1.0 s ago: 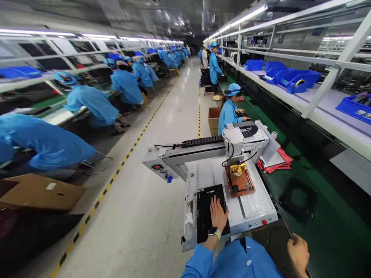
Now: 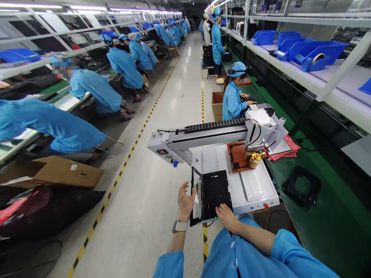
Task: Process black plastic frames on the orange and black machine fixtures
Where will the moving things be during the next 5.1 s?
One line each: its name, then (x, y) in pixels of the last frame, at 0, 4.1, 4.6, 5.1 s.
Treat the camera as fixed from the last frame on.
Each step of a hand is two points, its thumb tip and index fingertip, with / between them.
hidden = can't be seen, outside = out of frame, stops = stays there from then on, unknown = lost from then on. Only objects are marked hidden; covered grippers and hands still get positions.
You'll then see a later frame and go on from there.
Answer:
black hinged fixture lid: (195, 197) hidden (205, 192) (207, 190)
black plastic frame: (216, 195) (364, 211) (347, 193) (347, 193)
black plastic frame: hidden (304, 186) (302, 184) (274, 185)
right hand: (219, 215)/(215, 210) (356, 208)/(351, 209) (297, 197)/(294, 196) (271, 209)/(265, 204)

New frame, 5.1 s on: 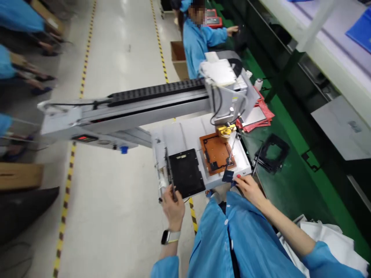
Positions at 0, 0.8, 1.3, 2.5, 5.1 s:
black hinged fixture lid: (170, 175) (168, 174) (182, 174) stops
black plastic frame: (242, 161) (183, 174) stops
left hand: (176, 192)/(171, 186) (187, 195)/(183, 184) (203, 193)/(203, 183) unknown
right hand: (239, 184)/(233, 180) (188, 197)/(187, 196) (219, 188)/(214, 183) (269, 181)/(267, 185) unknown

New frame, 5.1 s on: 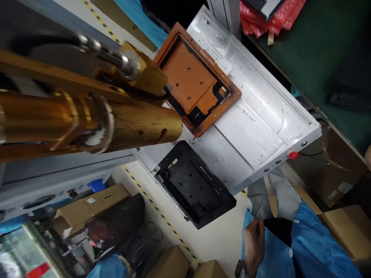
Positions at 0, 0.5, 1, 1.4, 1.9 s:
orange hinged fixture lid: (196, 80) (196, 80) (196, 80) (235, 143) (239, 144)
left hand: (259, 221)/(262, 234) (270, 228)/(275, 235) (302, 237)/(305, 243) (288, 145)/(289, 126) (283, 120)/(274, 120)

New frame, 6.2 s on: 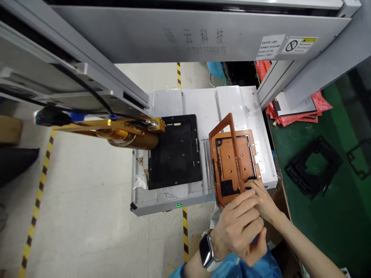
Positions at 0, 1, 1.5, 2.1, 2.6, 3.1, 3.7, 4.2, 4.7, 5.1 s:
orange hinged fixture lid: (227, 161) (236, 165) stops
stained cardboard scrap: hidden (141, 166) (142, 164) (122, 171) (124, 174) (106, 182) (105, 179) (110, 176) (113, 175) (114, 174)
left hand: (261, 226)/(267, 232) (134, 172)/(139, 171) (146, 178)/(146, 177) (128, 175)/(130, 176) (125, 182)/(127, 187) (118, 188)/(116, 191) (110, 187)/(117, 193) (117, 185)/(122, 190) (118, 181)/(123, 189) (123, 182)/(121, 187)

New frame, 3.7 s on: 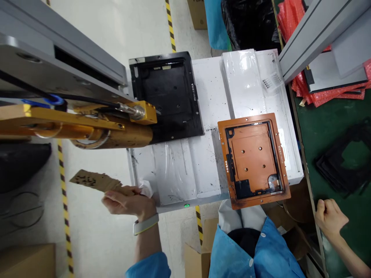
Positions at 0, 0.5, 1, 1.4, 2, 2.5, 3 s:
stained cardboard scrap: (99, 182) (104, 178) (107, 176) (109, 175) (118, 170) hidden hidden
left hand: (106, 191)/(118, 196) (113, 188)/(122, 192) (114, 184)/(124, 190) (121, 184)/(121, 188) (122, 181)/(120, 187) unknown

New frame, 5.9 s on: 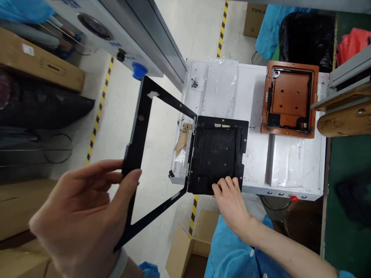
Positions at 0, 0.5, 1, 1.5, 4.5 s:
black hinged fixture lid: hidden (139, 165) (165, 166) (187, 170) (209, 166)
black plastic frame: (217, 157) (211, 243) (258, 277) hidden (325, 196)
right hand: (219, 192)/(213, 191) (228, 253)/(219, 250) unknown

